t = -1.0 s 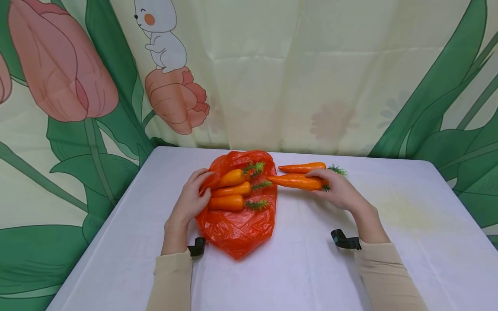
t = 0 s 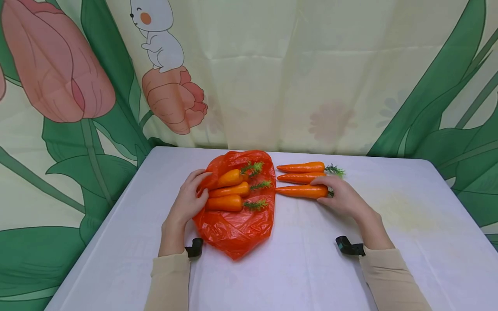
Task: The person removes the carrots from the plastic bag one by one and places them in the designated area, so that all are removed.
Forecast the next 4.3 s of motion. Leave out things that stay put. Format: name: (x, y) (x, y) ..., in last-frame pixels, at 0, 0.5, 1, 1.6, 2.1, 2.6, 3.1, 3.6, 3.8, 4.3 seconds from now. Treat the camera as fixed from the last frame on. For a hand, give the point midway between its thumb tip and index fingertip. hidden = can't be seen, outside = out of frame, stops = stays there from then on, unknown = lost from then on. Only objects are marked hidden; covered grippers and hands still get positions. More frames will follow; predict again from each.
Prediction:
right hand: (318, 193) (319, 194) (321, 194) (322, 192) (322, 190) (318, 187) (299, 187) (276, 187) (268, 188) (249, 192)

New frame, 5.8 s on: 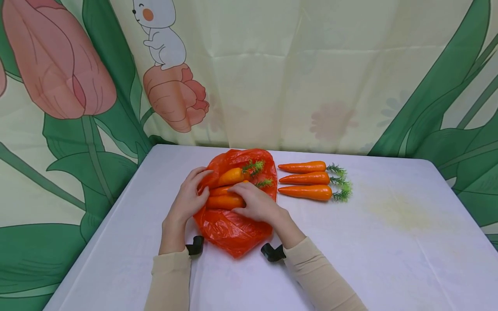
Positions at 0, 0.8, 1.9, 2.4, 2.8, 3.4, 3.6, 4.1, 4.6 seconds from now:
orange carrot with green top: (223, 201) (226, 207) (234, 197) (241, 191) (256, 189) (285, 195) (291, 197) (303, 199) (309, 201)
right hand: (232, 202) (239, 208) (248, 198) (257, 192) (268, 190) (294, 197) (302, 199) (315, 202) (321, 203)

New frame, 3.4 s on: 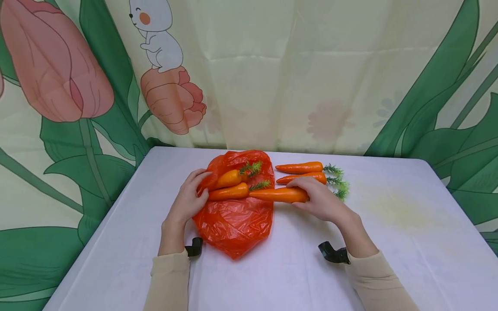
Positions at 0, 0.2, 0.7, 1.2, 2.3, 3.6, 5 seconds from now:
orange carrot with green top: (282, 195) (288, 197) (300, 199) (308, 201) (307, 207) stops
right hand: (291, 197) (299, 200) (312, 202) (318, 203) (320, 210) (320, 208) (317, 201)

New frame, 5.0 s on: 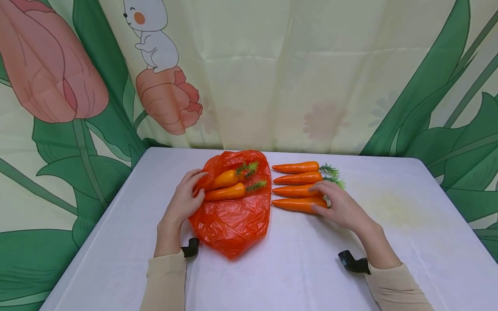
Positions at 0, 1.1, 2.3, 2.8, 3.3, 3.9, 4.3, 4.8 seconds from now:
right hand: (314, 200) (282, 188) (242, 179) (231, 176) (227, 176) (226, 176) stops

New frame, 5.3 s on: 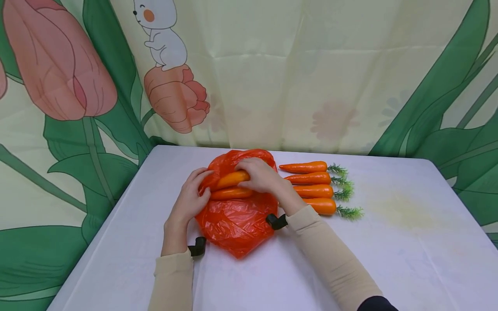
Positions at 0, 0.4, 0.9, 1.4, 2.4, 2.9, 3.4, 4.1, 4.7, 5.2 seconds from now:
yellow-orange carrot with green top: (229, 180) (236, 179) (252, 177) (265, 174) (288, 172) (311, 170) (333, 168) (355, 171) (375, 175) (381, 181)
right hand: (239, 178) (248, 178) (265, 177) (278, 175) (301, 172) (324, 171) (345, 169) (367, 171) (385, 175) (391, 181)

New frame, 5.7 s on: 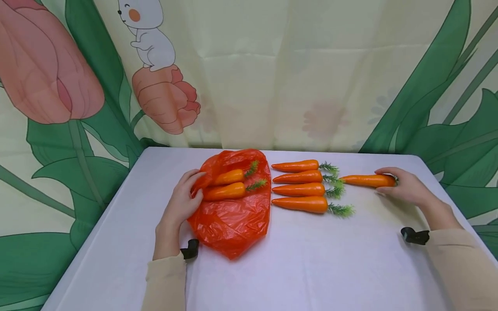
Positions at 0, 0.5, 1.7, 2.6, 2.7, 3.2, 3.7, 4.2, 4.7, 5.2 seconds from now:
yellow-orange carrot with green top: (371, 181) (370, 177) (368, 171) stops
right hand: (381, 182) (382, 180) (379, 170) (324, 154) (313, 154) (268, 160) (243, 171) (233, 181) (231, 185) (232, 188)

